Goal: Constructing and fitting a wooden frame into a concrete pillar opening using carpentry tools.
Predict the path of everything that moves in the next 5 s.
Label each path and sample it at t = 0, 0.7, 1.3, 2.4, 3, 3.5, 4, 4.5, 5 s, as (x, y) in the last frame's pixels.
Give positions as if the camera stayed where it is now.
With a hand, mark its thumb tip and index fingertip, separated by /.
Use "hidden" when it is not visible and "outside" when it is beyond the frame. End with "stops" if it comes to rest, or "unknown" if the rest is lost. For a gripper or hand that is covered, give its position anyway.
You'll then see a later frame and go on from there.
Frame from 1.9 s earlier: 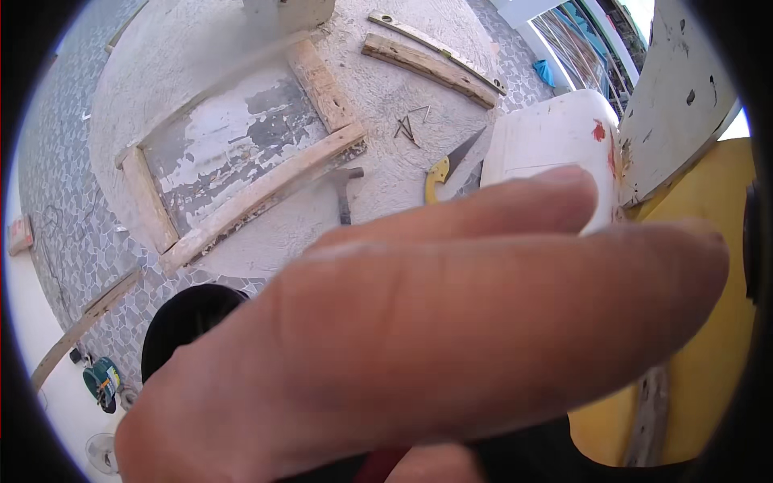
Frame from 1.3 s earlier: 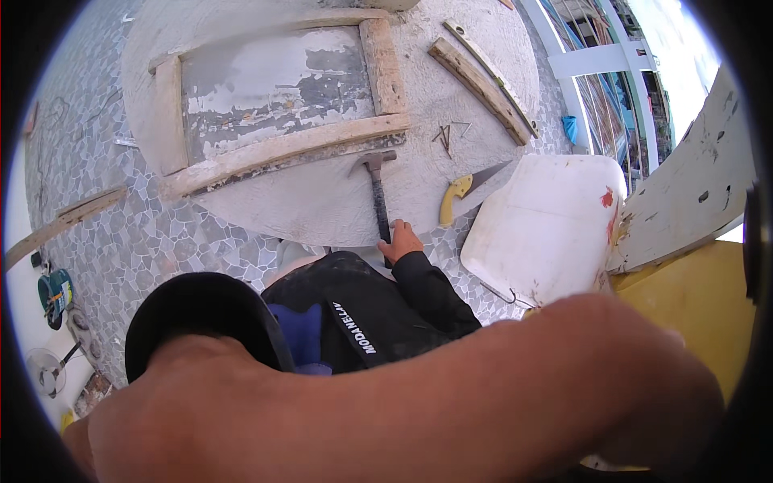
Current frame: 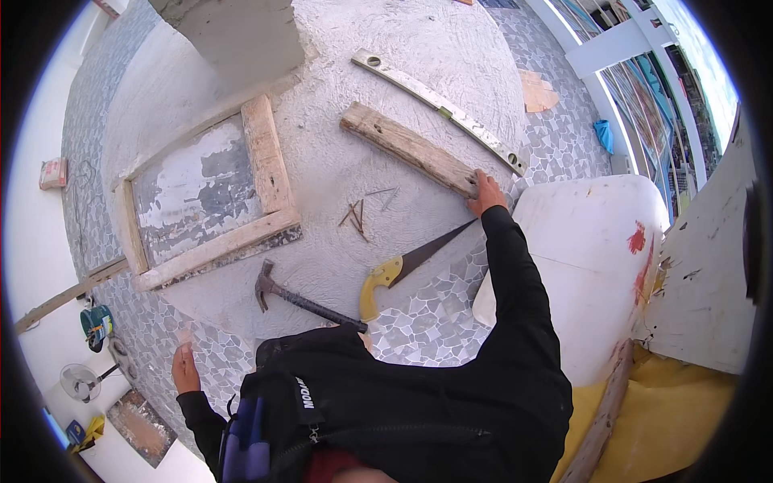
short weathered wooden plank: (413, 150) (419, 158) (428, 157) (472, 141) stops
silver spirit level: (444, 109) (474, 100) (498, 104) stops
bunch of rusty nails: (355, 219) (355, 219) (355, 219) (355, 219) (355, 219) (355, 219) (367, 213) (388, 221) (378, 225)
small silver nails: (384, 196) (384, 196) (384, 196) (392, 210) (401, 214) hidden hidden hidden hidden
left hand: (184, 348)/(189, 344) (207, 392)/(211, 391) (222, 394)/(224, 392) (238, 377)/(241, 374) (242, 381)/(245, 378) (241, 372)/(243, 369) (212, 342)/(217, 341) (123, 282)/(122, 277) (136, 249)/(139, 245)
right hand: (468, 202)/(478, 173) (496, 156)/(513, 149) (431, 186)/(440, 145) (409, 204)/(402, 201) (420, 207)/(413, 204) (369, 209)/(388, 208) (371, 213)/(385, 207) (389, 227)/(401, 227) (381, 233)/(392, 235)

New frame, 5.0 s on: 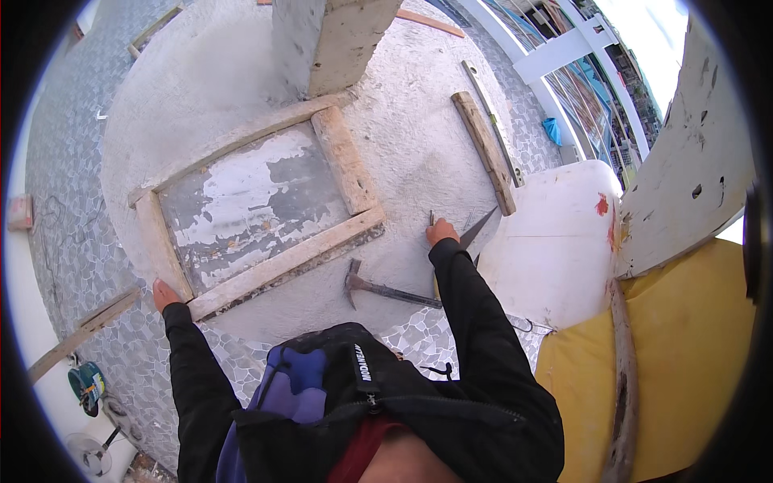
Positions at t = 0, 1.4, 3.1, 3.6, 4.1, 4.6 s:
claw hammer with dark handle: (389, 292) (389, 292) (387, 341) (380, 308) (385, 295) (385, 295)
wooden frame with peeling painted panel: (254, 208) (311, 180) (366, 143) (373, 142) stops
short weathered wooden plank: (486, 150) (486, 150) (486, 150) (486, 150) (496, 146) (508, 136)
left hand: (157, 280)/(157, 277) (218, 245)/(204, 240) (328, 232)/(310, 208) (314, 243)/(304, 216) (316, 269)/(298, 249) (375, 246)/(368, 229)
right hand: (431, 228)/(438, 228) (419, 208)/(411, 193) (387, 353)/(397, 347) (374, 311)/(377, 299) (495, 207)/(505, 201) (517, 187)/(521, 188)

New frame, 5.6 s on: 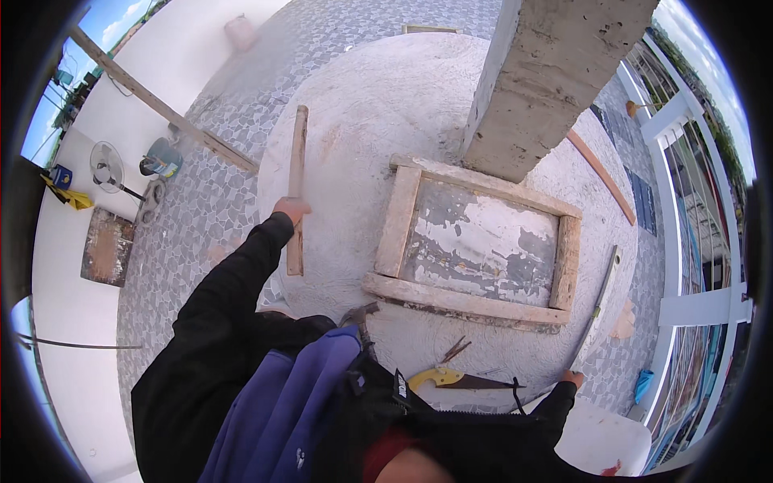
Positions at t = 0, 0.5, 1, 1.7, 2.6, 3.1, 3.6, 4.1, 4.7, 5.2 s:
claw hammer with dark handle: (367, 342) (367, 342) (367, 342) (367, 342) (367, 342) (367, 342) (371, 348) (372, 351) (367, 353) (381, 362)
wooden frame with peeling painted panel: (483, 245) (483, 245) (483, 245) (483, 245) (501, 246) (514, 248) (516, 257) (517, 286) stops
short weathered wooden plank: (296, 187) (277, 159) (332, 315) stops
silver spirit level: (597, 314) (502, 300) (309, 140) (298, 111) (322, 115) stops
single long rusty nail: hidden hidden hidden hidden hidden hidden hidden hidden (453, 285) (459, 316)
left hand: (307, 211)/(299, 209) (298, 192)/(278, 165) (323, 201)/(334, 194) (292, 151)/(288, 130) (432, 231)/(429, 222) (418, 271)/(451, 269) (444, 272)/(461, 279) (454, 334)/(456, 339) (458, 266)/(461, 262) (456, 303)/(460, 302)
right hand: (562, 370)/(571, 373) (458, 391)/(470, 378) (300, 251)/(325, 243) (366, 312)/(382, 315) (419, 301)/(428, 306) (381, 344)/(402, 343) (362, 347)/(377, 348) (357, 342)/(371, 343) (357, 342)/(370, 344) (388, 350)/(368, 339)

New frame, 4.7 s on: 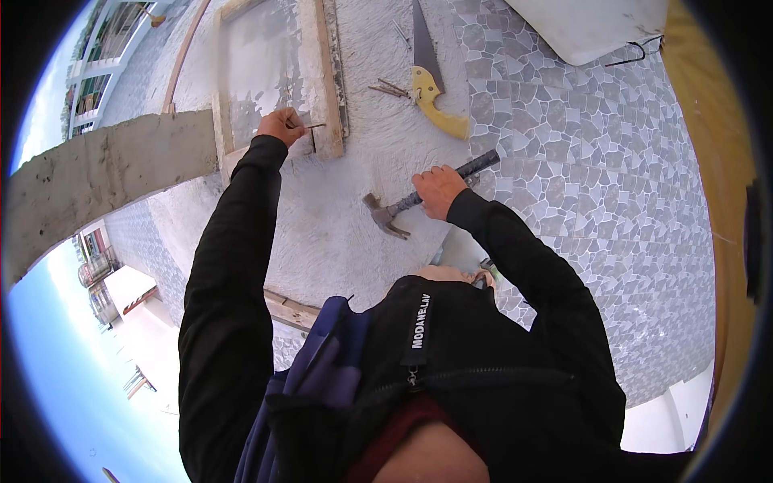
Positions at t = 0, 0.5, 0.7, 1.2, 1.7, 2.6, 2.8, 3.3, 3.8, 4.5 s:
claw hammer with dark handle: (425, 193) (405, 185) (361, 188) (364, 197) (435, 194) (396, 197) (398, 192) (350, 207) (394, 213) (363, 206)
wooden frame with peeling painted panel: (268, 66) (268, 66) (268, 66) (268, 66) (268, 66) (268, 66) (268, 66) (259, 88) (262, 101) (272, 98)
single long rusty nail: (314, 126) (343, 104) (348, 95) (347, 103) (357, 129) (360, 135) (351, 137) (338, 143) stops
left hand: (300, 126)/(295, 125) (338, 109)/(337, 105) (340, 104)/(338, 96) (336, 110)/(337, 107) (341, 134)/(346, 130) (346, 133)/(350, 130) (341, 135)/(347, 133) (285, 118)/(284, 108) (282, 116)/(285, 110) (280, 115)/(282, 113)
right hand: (425, 204)/(422, 188) (398, 176)/(398, 203) (367, 165)/(363, 191) (358, 175)/(356, 200) (433, 175)/(422, 201) (400, 174)/(390, 199) (394, 179)/(397, 202) (383, 199)/(396, 210) (442, 182)/(451, 199) (393, 202)/(402, 215)

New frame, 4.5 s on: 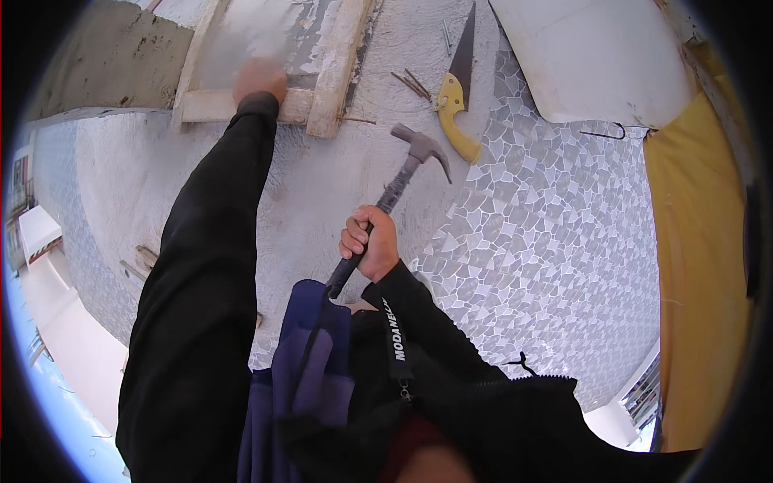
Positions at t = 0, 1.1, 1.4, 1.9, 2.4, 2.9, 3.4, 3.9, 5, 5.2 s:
claw hammer with dark handle: (385, 205) (490, 234) (435, 198) (369, 196) (406, 202) (563, 233) (545, 230) (408, 189) (356, 197) (482, 193)
wooden frame with peeling painted panel: (275, 42) (264, 44) (261, 44) (269, 43) (268, 51) (257, 52) (259, 50) stops
right hand: (381, 206)/(387, 223) (472, 210)/(470, 228) (415, 208)/(423, 224) (347, 209)/(358, 220) (398, 196)/(404, 213) (550, 203)/(546, 221) (531, 220)/(533, 238) (385, 210)/(399, 222) (333, 211)/(346, 221) (453, 191)/(460, 206)

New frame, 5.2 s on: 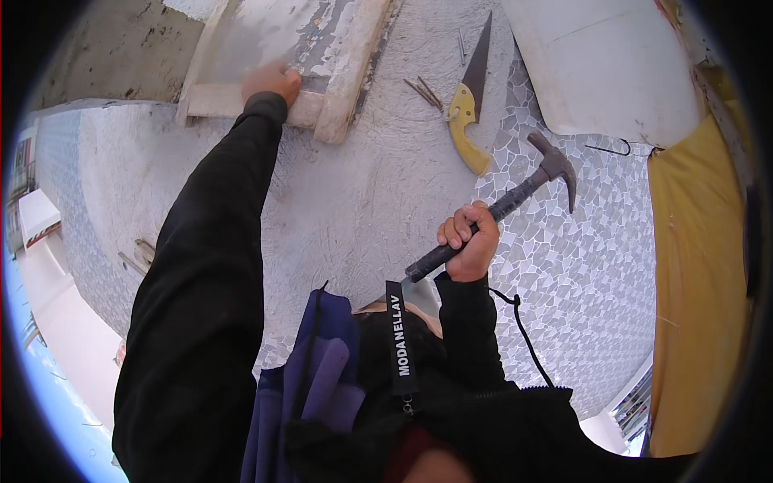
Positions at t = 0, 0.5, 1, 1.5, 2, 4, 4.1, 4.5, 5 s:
claw hammer with dark handle: (498, 211) (368, 216) (460, 294) (460, 293) (450, 293) (454, 293) (454, 291) (463, 300) (447, 301)
wooden frame with peeling painted panel: (287, 42) (288, 37) (299, 7) outside outside (284, 46) (282, 43) stops
left hand: (287, 70)/(282, 71) (291, 68)/(286, 68) (313, 117)/(309, 80) (300, 92)/(341, 17) unknown
right hand: (469, 206)/(474, 223) (346, 234)/(356, 243) (446, 321)/(460, 323) (448, 319)/(460, 316) (448, 318)/(458, 314) (456, 322)/(467, 321) (454, 320)/(465, 320) (455, 321)/(466, 322) (445, 325)/(456, 325)

